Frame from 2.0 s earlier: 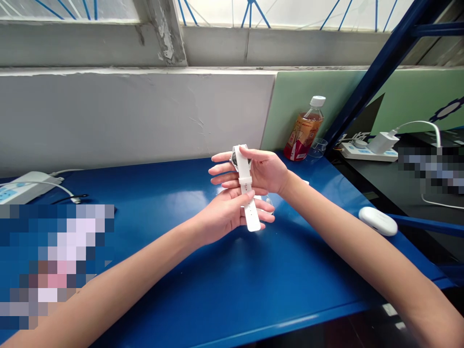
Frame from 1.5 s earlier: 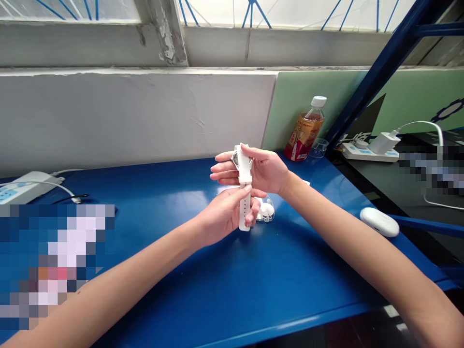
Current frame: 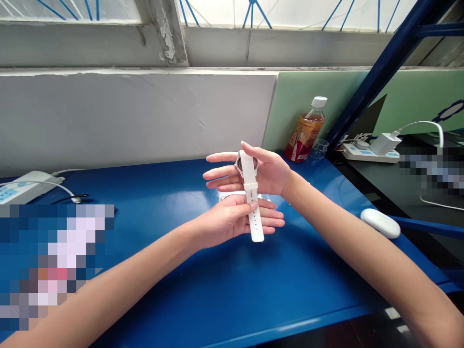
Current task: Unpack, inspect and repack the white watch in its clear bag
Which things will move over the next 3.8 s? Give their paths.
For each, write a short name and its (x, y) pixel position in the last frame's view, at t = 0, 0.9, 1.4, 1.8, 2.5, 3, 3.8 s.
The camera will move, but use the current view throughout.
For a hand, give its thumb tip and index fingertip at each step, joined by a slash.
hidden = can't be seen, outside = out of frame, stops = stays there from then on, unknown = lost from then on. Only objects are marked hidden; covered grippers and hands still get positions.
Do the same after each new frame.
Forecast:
white wristwatch: (249, 175) (262, 187) (267, 190) (271, 178) (262, 198) (265, 190) (239, 166)
left hand: (266, 204)/(278, 208) (269, 214)/(280, 233) (265, 223)/(278, 253) (229, 175)/(276, 200) (284, 218)/(277, 225) (277, 205)/(279, 222) (241, 182)/(243, 179)
right hand: (235, 144)/(208, 161) (269, 164)/(236, 162) (275, 158)/(246, 164) (278, 147)/(271, 166) (261, 170)/(254, 179) (287, 146)/(246, 160) (264, 163)/(253, 160)

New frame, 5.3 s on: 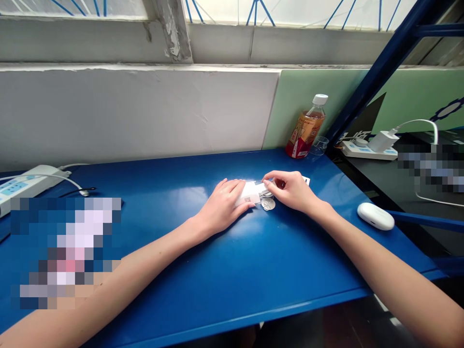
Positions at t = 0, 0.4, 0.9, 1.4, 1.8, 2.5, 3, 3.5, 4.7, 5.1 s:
right hand: (267, 183)/(264, 185) (272, 194)/(264, 189) (266, 196)/(258, 188) (265, 194)/(258, 193) (269, 195)/(261, 195) (269, 192)/(259, 187) (270, 187)/(259, 187) (260, 202)/(252, 196) (259, 204)/(252, 191) (253, 211)/(252, 188)

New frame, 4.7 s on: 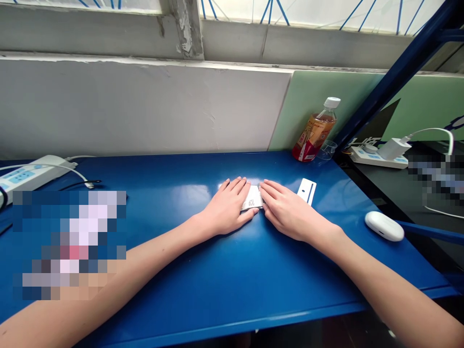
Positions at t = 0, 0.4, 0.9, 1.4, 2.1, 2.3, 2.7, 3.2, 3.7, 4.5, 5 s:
white wristwatch: hidden hidden hidden hidden (269, 187) (267, 193) (261, 200) (258, 198) stops
clear plastic bag with white insert: (252, 197) (252, 198) (253, 197) (259, 197) (264, 191) (264, 199) (262, 208) (259, 204) stops
left hand: (257, 211)/(251, 185) (257, 210)/(251, 185) (258, 209)/(254, 186) (260, 208)/(258, 184) (251, 199)/(248, 167) (257, 206)/(249, 165) (263, 225)/(261, 186) (260, 224)/(256, 186) (258, 222)/(252, 183) stops
right hand: (263, 206)/(257, 192) (257, 213)/(256, 189) (265, 198)/(257, 189) (270, 192)/(259, 185) (279, 177)/(276, 174) (272, 180)/(269, 178) (266, 187)/(261, 185) (270, 226)/(259, 182) (269, 227)/(259, 183) (266, 224)/(258, 183) (268, 220)/(260, 182)

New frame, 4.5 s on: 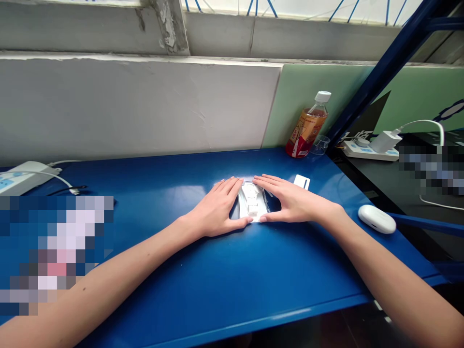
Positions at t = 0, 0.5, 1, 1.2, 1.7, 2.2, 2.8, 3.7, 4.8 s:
left hand: (252, 221)/(246, 181) (253, 221)/(246, 182) (253, 221)/(247, 183) (252, 221)/(246, 183) (253, 220)/(247, 182) (253, 221)/(247, 183) (252, 221)/(245, 182) (245, 205)/(243, 183) (249, 214)/(243, 185)
right hand: (260, 223)/(252, 182) (262, 220)/(253, 181) (262, 219)/(253, 181) (263, 223)/(254, 181) (261, 221)/(253, 181) (261, 221)/(253, 181) (262, 221)/(254, 179) (263, 200)/(257, 183) (269, 209)/(261, 181)

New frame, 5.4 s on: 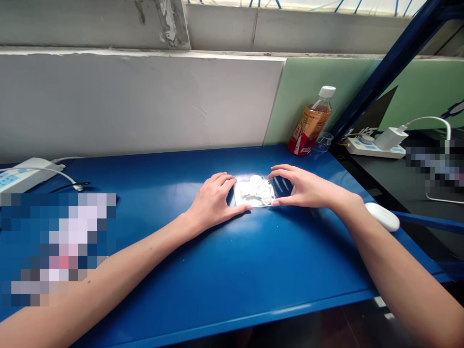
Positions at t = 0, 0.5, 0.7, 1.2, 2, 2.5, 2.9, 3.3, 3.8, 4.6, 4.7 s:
left hand: (252, 209)/(240, 183) (253, 213)/(240, 184) (253, 212)/(241, 180) (252, 213)/(241, 183) (249, 204)/(247, 185) (236, 185)/(239, 181) (242, 194)/(243, 178) (249, 206)/(249, 183) (249, 205)/(251, 190) (251, 209)/(253, 189) (251, 209)/(253, 189)
right hand: (273, 205)/(267, 179) (276, 205)/(268, 178) (276, 204)/(267, 178) (276, 204)/(267, 178) (276, 206)/(267, 175) (272, 186)/(266, 183) (270, 187)/(268, 184) (270, 190)/(261, 182) (266, 208)/(256, 186) stops

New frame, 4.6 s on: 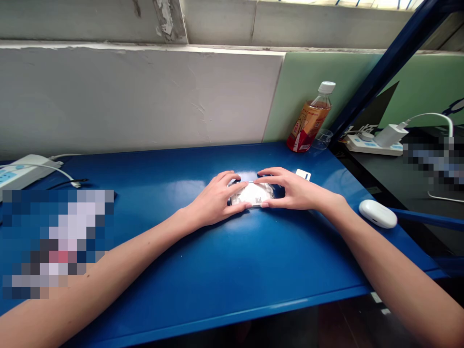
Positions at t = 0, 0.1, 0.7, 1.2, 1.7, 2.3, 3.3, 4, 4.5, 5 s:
left hand: (249, 206)/(251, 186) (249, 206)/(251, 186) (253, 213)/(241, 183) (249, 205)/(240, 180) (250, 212)/(241, 180) (249, 208)/(248, 181) (249, 205)/(247, 181) stops
right hand: (263, 208)/(253, 184) (263, 208)/(253, 183) (265, 208)/(257, 183) (270, 202)/(263, 177) (273, 207)/(266, 179) (264, 196)/(256, 181) (270, 186)/(258, 184) (273, 187)/(265, 187) (263, 193)/(259, 191) (262, 197)/(258, 193)

